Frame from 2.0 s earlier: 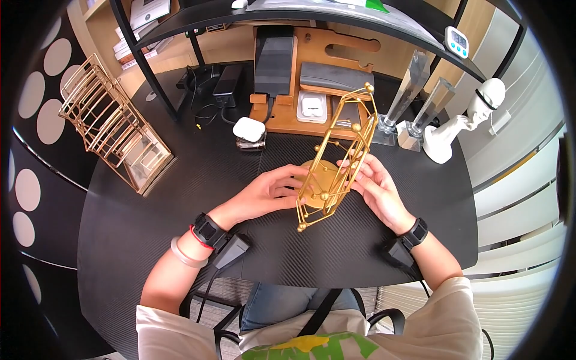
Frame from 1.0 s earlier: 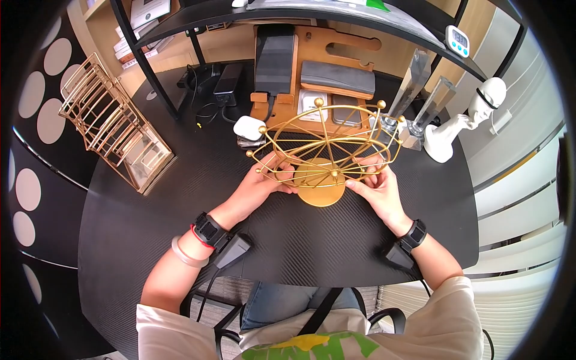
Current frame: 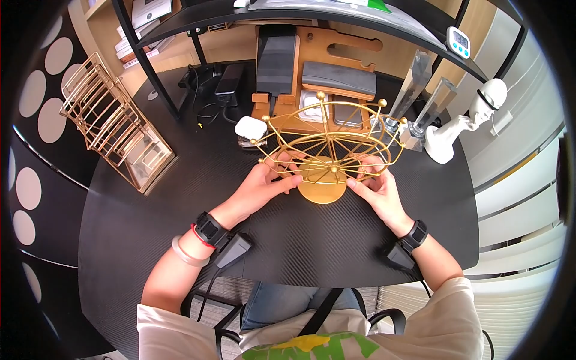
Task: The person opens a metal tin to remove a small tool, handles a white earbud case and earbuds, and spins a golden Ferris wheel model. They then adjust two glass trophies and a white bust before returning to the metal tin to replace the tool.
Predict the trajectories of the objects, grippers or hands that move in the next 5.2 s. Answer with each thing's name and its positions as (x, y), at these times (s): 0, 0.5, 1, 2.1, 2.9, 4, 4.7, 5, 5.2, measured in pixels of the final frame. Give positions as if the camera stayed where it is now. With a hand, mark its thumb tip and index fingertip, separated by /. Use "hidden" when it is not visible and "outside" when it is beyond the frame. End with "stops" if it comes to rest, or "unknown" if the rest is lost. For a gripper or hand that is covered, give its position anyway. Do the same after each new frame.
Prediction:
golden spoked Ferris wheel model with round base: (328, 148) (331, 142) (339, 143) (324, 141) (323, 151) (322, 157) stops
left hand: (300, 182)/(303, 159) (291, 169)/(286, 157) (294, 170)/(302, 161) (302, 186)/(302, 145) (297, 179)/(302, 161) (296, 184)/(299, 160) (285, 170)/(281, 147) (315, 167)/(281, 96) (321, 161)/(307, 89)
right hand: (349, 185)/(355, 163) (346, 188)/(352, 159) (343, 197)/(357, 165) (344, 210)/(332, 184) (342, 212)/(330, 193) (343, 216)/(329, 199) (358, 187)/(353, 159) (345, 164)/(354, 86) (328, 158)/(325, 96)

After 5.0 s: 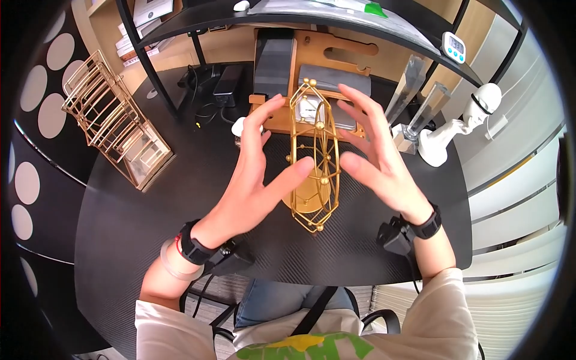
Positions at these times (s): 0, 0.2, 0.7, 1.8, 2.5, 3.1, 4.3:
golden spoked Ferris wheel model with round base: (313, 157) (312, 158) (314, 156) (313, 160) (312, 159) (309, 155) (299, 150)
left hand: (306, 166)/(276, 98) (313, 161)/(301, 92) (306, 162)/(313, 104) (300, 128)/(309, 98) (298, 189)/(307, 126) (296, 175)/(304, 119) (263, 183)/(281, 106)
right hand: (335, 163)/(347, 90) (319, 158)/(319, 99) (320, 157)/(321, 105) (330, 136)/(323, 103) (337, 191)/(331, 132) (336, 180)/(333, 128) (322, 169)/(335, 79)

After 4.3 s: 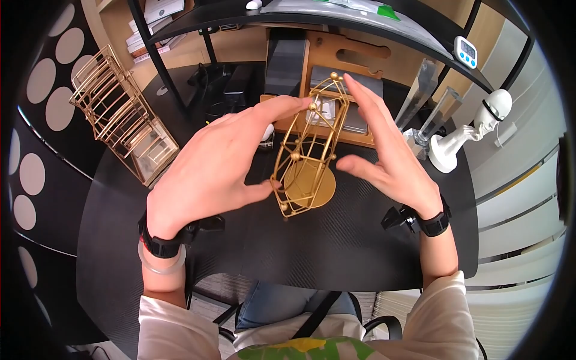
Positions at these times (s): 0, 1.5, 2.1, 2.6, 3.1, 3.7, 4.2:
golden spoked Ferris wheel model with round base: (311, 151) (318, 185) (319, 187) (323, 164) (324, 166) (327, 175) (310, 172)
left hand: (273, 184)/(294, 105) (267, 199)/(296, 113) (258, 217)/(289, 116) (269, 187)/(297, 103) (262, 170)/(287, 118) (262, 208)/(300, 129) (268, 186)/(282, 124)
right hand: (333, 171)/(349, 80) (336, 164)/(371, 143) (337, 169)/(374, 142) (341, 156)/(379, 132) (358, 159)/(383, 157) (393, 167)/(407, 110) (363, 180)/(370, 124)

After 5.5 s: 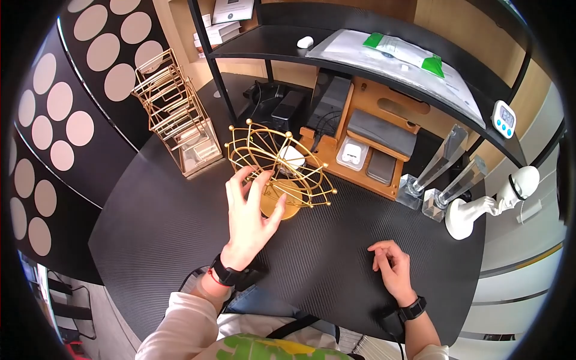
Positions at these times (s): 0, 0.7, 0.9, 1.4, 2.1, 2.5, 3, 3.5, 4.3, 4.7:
golden spoked Ferris wheel model with round base: (281, 171) (246, 139) (221, 39) outside (246, 0) (253, 1) outside outside (265, 1) (266, 0)
left hand: (280, 198)/(268, 172) (240, 161)/(228, 145) (214, 52)/(200, 29) (247, 4)/outside (243, 10)/(228, 0) (253, 7)/outside (244, 56)/(243, 41) (251, 60)/(253, 46) (246, 57)/(248, 45) (249, 64)/(247, 44)
right hand: (377, 250)/(371, 249) (370, 255)/(365, 254) (369, 257)/(364, 255) stops

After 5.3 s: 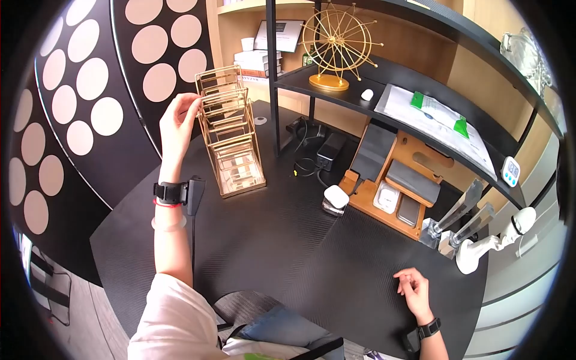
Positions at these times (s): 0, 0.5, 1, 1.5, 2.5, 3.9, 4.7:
left hand: (199, 102)/(198, 99) (208, 133)/(206, 129) (198, 117)/(190, 93) (199, 116)/(193, 102) (216, 148)/(212, 141) (205, 129)/(194, 95) (209, 122)/(187, 89)
right hand: (401, 276)/(396, 277) (392, 263)/(386, 265) stops

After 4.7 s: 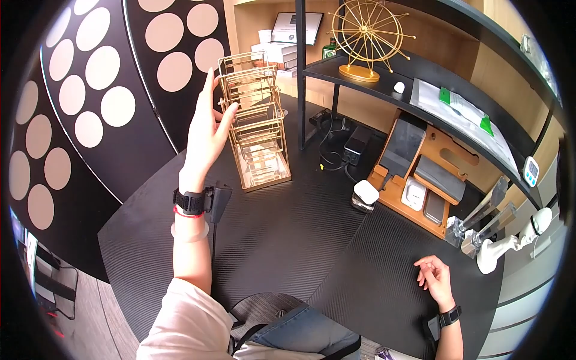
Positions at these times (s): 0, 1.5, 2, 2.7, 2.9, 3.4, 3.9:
left hand: (236, 109)/(211, 71) (234, 136)/(214, 76) (230, 115)/(228, 109) (236, 130)/(225, 83) (228, 110)/(226, 92) (235, 122)/(235, 118) (237, 133)/(213, 75)

